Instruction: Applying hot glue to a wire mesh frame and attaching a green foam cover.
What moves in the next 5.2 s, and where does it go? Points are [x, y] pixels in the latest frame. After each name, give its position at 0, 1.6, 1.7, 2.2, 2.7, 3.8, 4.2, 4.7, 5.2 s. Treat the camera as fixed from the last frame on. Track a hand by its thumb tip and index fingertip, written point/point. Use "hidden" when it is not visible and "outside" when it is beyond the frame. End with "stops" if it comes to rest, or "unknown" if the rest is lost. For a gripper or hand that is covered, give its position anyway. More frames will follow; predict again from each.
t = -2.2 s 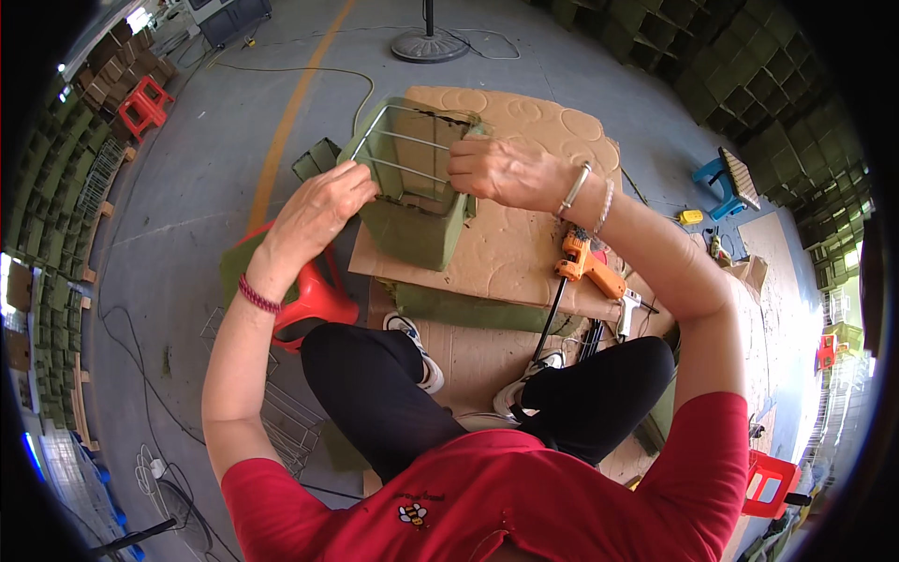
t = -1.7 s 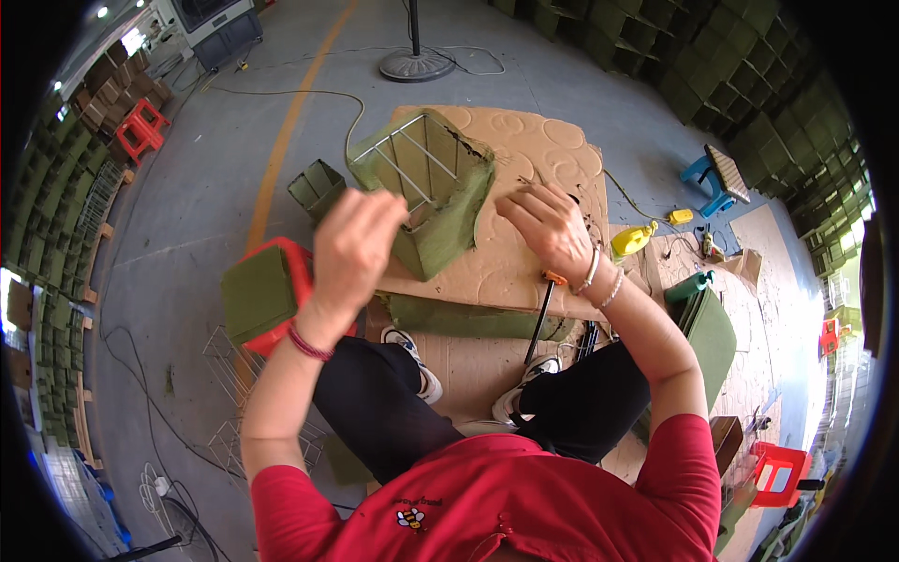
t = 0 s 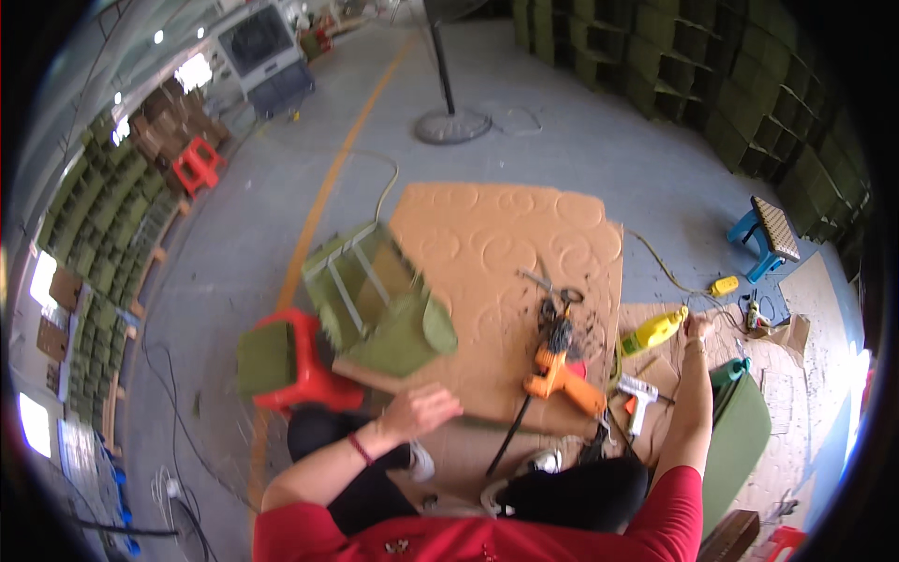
wire frame basket with green cover: [377, 302] [377, 302] [377, 302] [384, 306] [375, 305] [359, 312] [363, 308] [370, 310] [375, 305]
left hand: [456, 413]/[455, 407] [340, 362]/[327, 347] [349, 367]/[337, 351] [380, 362]/[369, 342] [369, 348]/[360, 347] [378, 365]/[372, 362] [381, 365]/[380, 358] [366, 366]/[362, 351] [381, 359]/[378, 352]
right hand: [681, 315]/[686, 324] [445, 401]/[421, 376] [445, 399]/[421, 373] [423, 357]/[416, 345] [415, 366]/[402, 357] [406, 371]/[388, 354] [396, 367]/[406, 361] [412, 378]/[397, 362] [403, 358]/[404, 351]

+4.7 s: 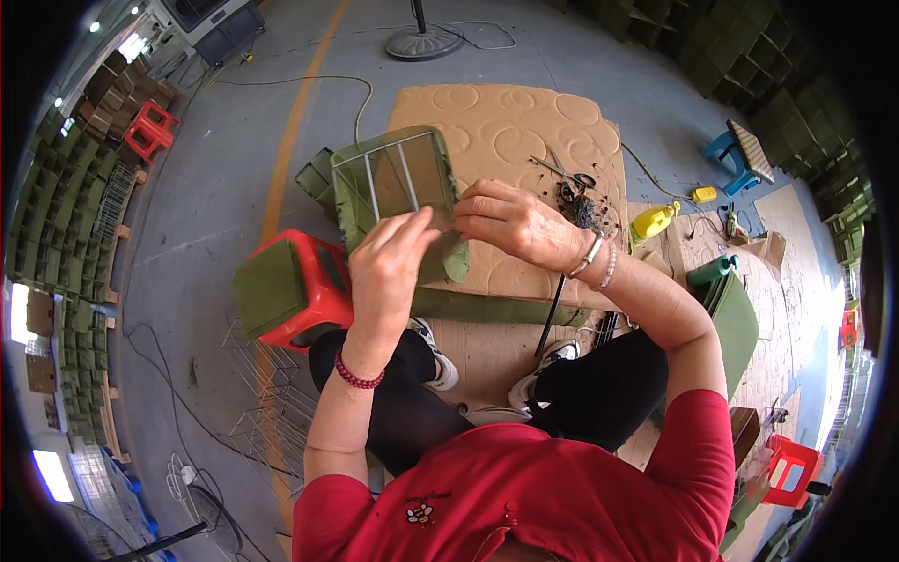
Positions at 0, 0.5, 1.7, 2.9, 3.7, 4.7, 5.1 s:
wire frame basket with green cover: [399, 200] [394, 197] [402, 203] [406, 175] [399, 173] stops
left hand: [428, 241]/[426, 222] [439, 234]/[440, 224] [383, 234]/[385, 219] [403, 232]/[398, 215] [392, 231]/[380, 208] [383, 228]/[382, 210] [393, 214]/[393, 202]
right hand: [482, 244]/[466, 229] [468, 226]/[468, 218] [514, 233]/[490, 209] [433, 207]/[427, 196] [420, 222]/[405, 201] [424, 198]/[412, 179] [422, 207]/[407, 191]

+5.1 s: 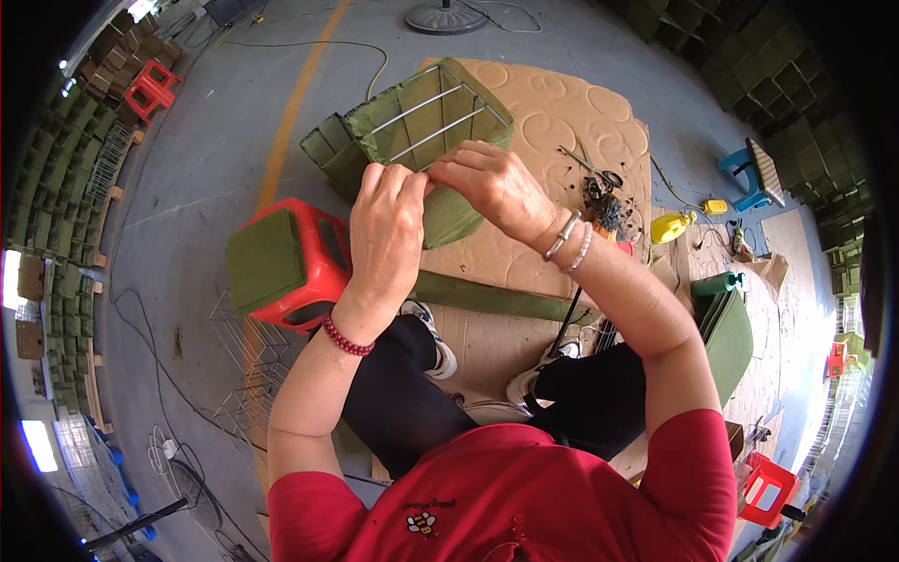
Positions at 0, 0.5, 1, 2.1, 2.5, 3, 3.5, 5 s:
left hand: [420, 193]/[422, 178] [411, 198]/[412, 171] [429, 177]/[427, 173] [452, 164]/[451, 154] [423, 198]/[423, 175] [411, 164]/[414, 151] [408, 191]/[407, 167] [424, 180]/[420, 174]
right hand: [454, 188]/[440, 168] [500, 175]/[482, 145] [468, 166]/[460, 154] [491, 151]/[475, 145] [500, 181]/[479, 154] [464, 160]/[451, 148] [451, 183]/[442, 160] [451, 167]/[454, 160]

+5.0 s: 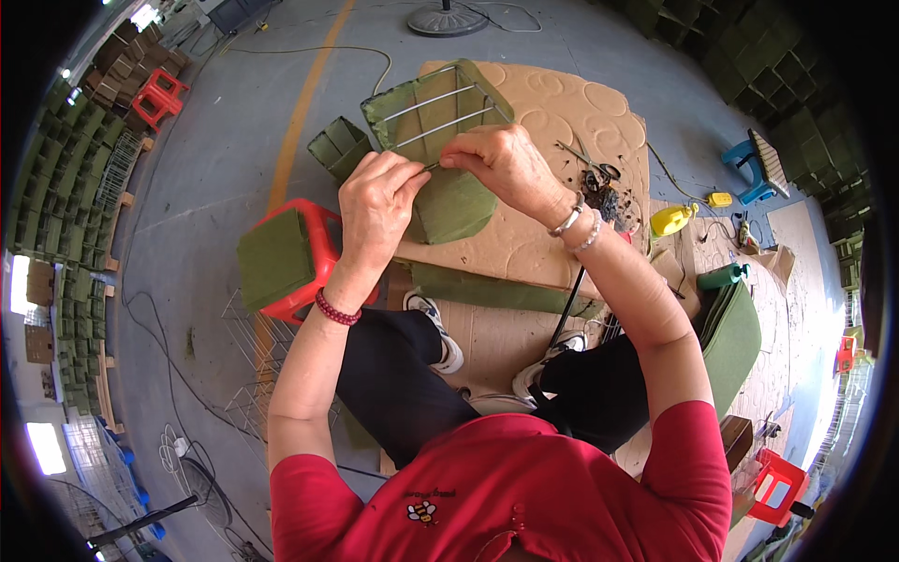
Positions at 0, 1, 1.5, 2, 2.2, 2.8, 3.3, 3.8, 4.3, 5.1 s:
wire frame basket with green cover: [438, 143] [435, 154] [447, 152] [446, 150] [444, 148] [468, 156] [532, 254] [530, 274] [527, 274] [522, 269]
orange hot glue gun: [605, 218] [605, 218] [605, 218] [605, 218] [626, 241] [679, 243] [651, 372] [618, 382] [615, 387] [610, 389]
left hand: [421, 175]/[416, 169] [415, 176]/[415, 167] [416, 174]/[421, 158] [370, 133]/[363, 119] [388, 115]/[364, 97] [418, 110]/[423, 72] [470, 220]/[487, 176] [472, 263]/[494, 220] [467, 264]/[493, 226] [464, 257]/[487, 219]
right hand: [446, 161]/[448, 155] [452, 171]/[444, 164] [535, 142]/[528, 117] [598, 213]/[607, 219] [607, 255]/[616, 233] [619, 235]/[630, 223] [626, 399]/[615, 364] [600, 414]/[596, 389] [599, 416]/[596, 397] [590, 423]/[586, 407]

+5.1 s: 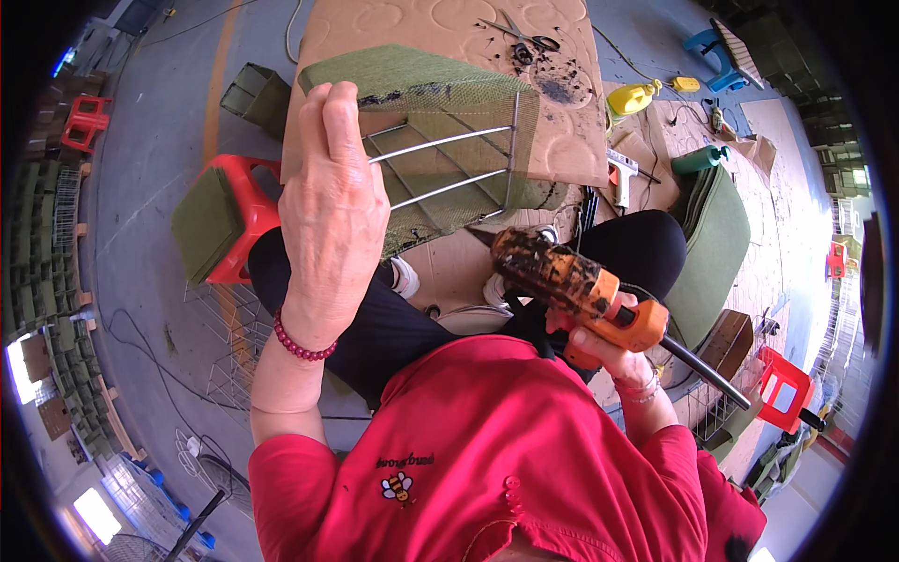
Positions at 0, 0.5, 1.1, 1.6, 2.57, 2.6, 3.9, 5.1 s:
orange hot glue gun: [576, 285] [542, 288] [510, 303] [550, 287] [501, 294] [506, 293] [587, 277] [587, 278]
left hand: [348, 149]/[351, 91] [352, 151]/[348, 97] [349, 155]/[344, 93] [349, 150]/[340, 95] [332, 148]/[321, 95] [330, 148]/[320, 95] [340, 150]/[330, 84] [340, 153]/[335, 90]
right hand: [563, 331]/[556, 311] [534, 338]/[534, 325] [503, 353]/[505, 338] [536, 334]/[533, 316] [491, 355]/[488, 322] [496, 353]/[493, 322] [568, 316]/[569, 303] [566, 321]/[566, 297]

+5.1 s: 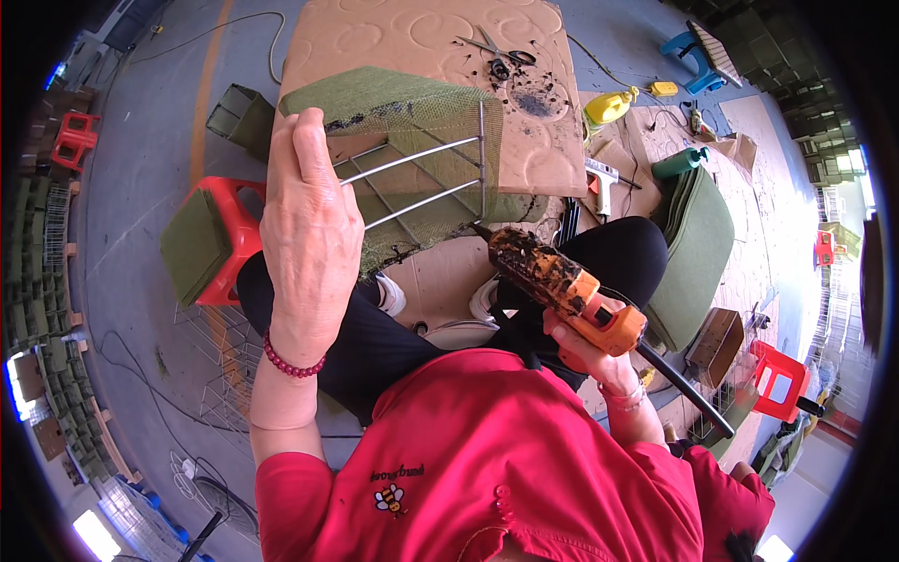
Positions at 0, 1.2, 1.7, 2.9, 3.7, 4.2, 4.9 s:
orange hot glue gun: [565, 288] [580, 261] [582, 249] [591, 203] [595, 178] [596, 165] [599, 151]
left hand: [323, 177]/[315, 116] [330, 141]/[329, 87] [325, 134]/[327, 82] [324, 129]/[327, 76] [324, 120]/[329, 75] [319, 121]/[324, 75] [326, 122]/[329, 64]
right hand: [550, 330]/[548, 307] [556, 307]/[567, 268] [559, 296]/[570, 253] [566, 250]/[576, 217] [568, 223]/[578, 195] [573, 210]/[575, 185] [573, 197]/[581, 173]

